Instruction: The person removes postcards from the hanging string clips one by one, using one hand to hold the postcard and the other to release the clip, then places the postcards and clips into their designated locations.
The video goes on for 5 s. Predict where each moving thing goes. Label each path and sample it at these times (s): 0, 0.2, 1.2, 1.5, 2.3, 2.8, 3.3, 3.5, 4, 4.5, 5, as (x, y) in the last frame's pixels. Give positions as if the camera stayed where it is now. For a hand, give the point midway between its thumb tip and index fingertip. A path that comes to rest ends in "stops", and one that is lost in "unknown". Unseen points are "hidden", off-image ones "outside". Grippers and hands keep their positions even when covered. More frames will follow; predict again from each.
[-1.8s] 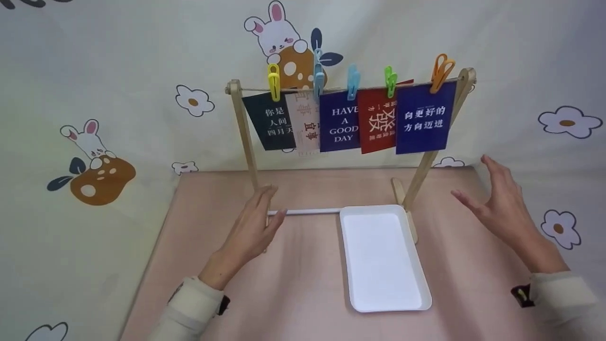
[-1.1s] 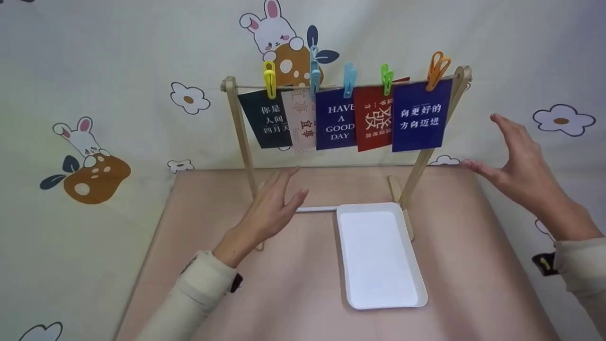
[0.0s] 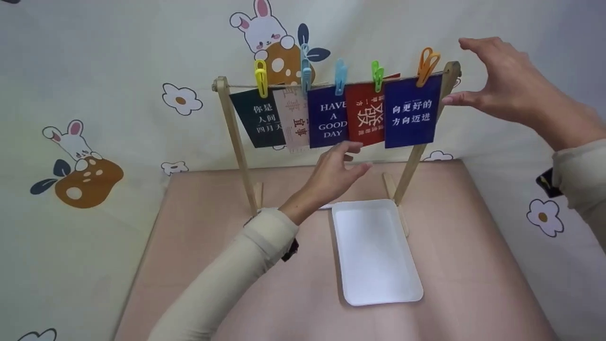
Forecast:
blue postcard with Chinese text: (411, 112) (411, 112) (412, 113) (413, 114) (398, 136) (381, 157) (349, 185) (341, 198) (319, 222) (310, 238) (310, 251)
orange clothespin: (426, 67) (426, 67) (424, 69) (425, 69) (442, 56) (436, 79) (398, 142) (386, 160) (374, 188) (365, 203) (363, 217)
left hand: (362, 156) (371, 148) (392, 136) (395, 139) (380, 160) (363, 180) (335, 207) (327, 219) (308, 242) (299, 255) (297, 268)
right hand: (450, 72) (440, 68) (419, 58) (422, 57) (444, 50) (437, 78) (398, 144) (388, 163) (374, 191) (365, 205) (364, 220)

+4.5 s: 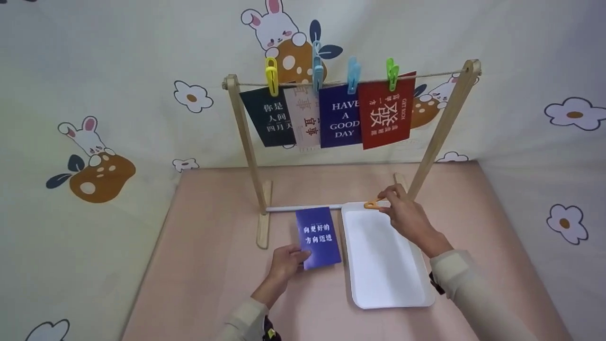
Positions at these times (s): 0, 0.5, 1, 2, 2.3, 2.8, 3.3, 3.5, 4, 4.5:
blue postcard with Chinese text: (317, 238) (315, 251) (315, 251) (315, 252) (318, 257) stops
orange clothespin: (374, 205) (371, 218) (370, 226) stops
left hand: (306, 254) (304, 266) (301, 267) (299, 264) (309, 255) (330, 229) (353, 197) (360, 183) (363, 151) (366, 141)
right hand: (375, 206) (373, 221) (371, 229) (376, 227) (381, 218) (381, 200) (383, 171) (384, 158) (384, 111) (380, 72)

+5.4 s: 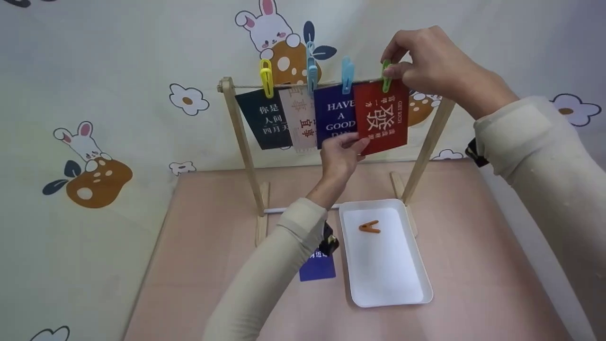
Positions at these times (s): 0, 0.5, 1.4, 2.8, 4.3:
red postcard: (382, 117) (379, 122) (363, 156) (319, 226) (310, 254)
green clothespin: (386, 76) (386, 74) (397, 95) (374, 200) (371, 242)
left hand: (364, 141) (363, 147) (346, 180) (306, 244) (293, 270)
right hand: (381, 68) (386, 65) (397, 91) (376, 205) (374, 246)

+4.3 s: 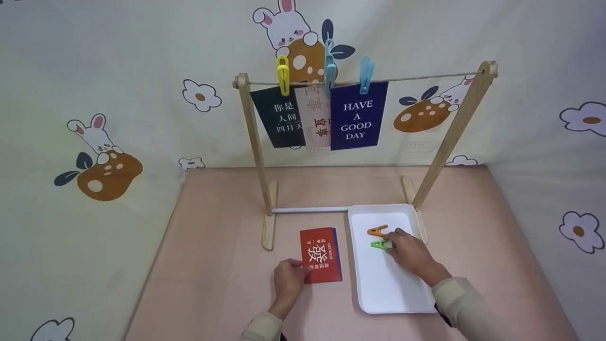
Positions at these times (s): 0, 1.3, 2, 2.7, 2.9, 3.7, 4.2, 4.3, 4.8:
navy HAVE A GOOD DAY postcard: (358, 116) (358, 116) (358, 116) (358, 116) (358, 116) (360, 121) (360, 129) (359, 133) (351, 153)
small bright blue clothespin: (365, 75) (365, 75) (365, 75) (365, 75) (365, 75) (367, 77) (375, 66) (377, 65) (385, 88)
left hand: (302, 269) (313, 243) (330, 180) (335, 144) (337, 140) (337, 145) (340, 156) (339, 159) (330, 176)
right hand: (383, 247) (386, 219) (386, 147) (368, 77) (361, 68) (359, 68) (369, 58) (372, 57) (383, 86)

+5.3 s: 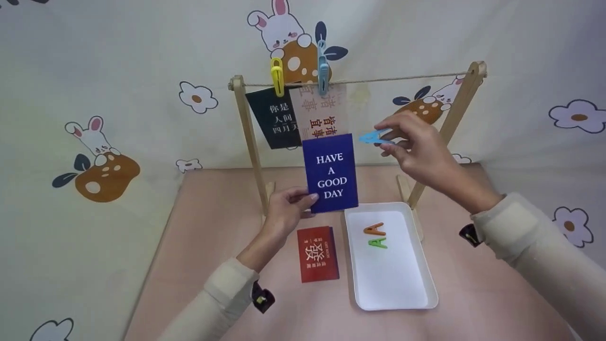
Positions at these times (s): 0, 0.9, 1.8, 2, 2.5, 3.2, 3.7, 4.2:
navy HAVE A GOOD DAY postcard: (331, 173) (325, 221) (317, 251) (315, 255) stops
small bright blue clothespin: (375, 138) (364, 200) (373, 245) (374, 252) stops
left hand: (312, 196) (309, 241) (303, 269) (302, 272) (297, 273) (295, 274) (290, 266) (284, 240)
right hand: (376, 141) (368, 205) (374, 250) (375, 257) (378, 259) (376, 257) (377, 248) (376, 223)

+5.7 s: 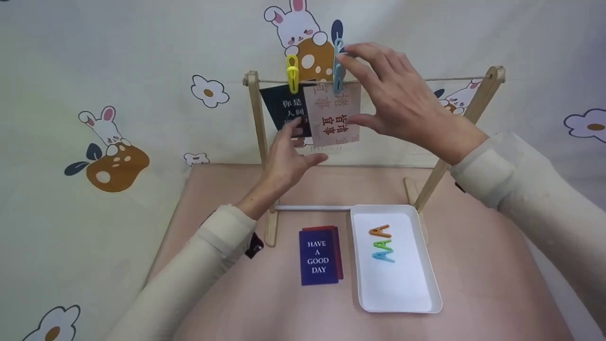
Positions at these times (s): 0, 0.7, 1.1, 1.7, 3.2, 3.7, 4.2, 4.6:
pale pink postcard: (334, 117) (335, 118) (337, 123) (342, 125) (339, 183) (335, 217) (322, 245) (317, 257)
large pale blue clothespin: (338, 67) (339, 66) (338, 68) (349, 51) (394, 127) (383, 180) (382, 224) (382, 243)
left hand: (309, 139) (318, 133) (320, 142) (326, 146) (320, 201) (316, 232) (307, 259) (302, 271)
right hand: (339, 95) (330, 58) (331, 58) (343, 45) (390, 131) (380, 182) (381, 228) (381, 246)

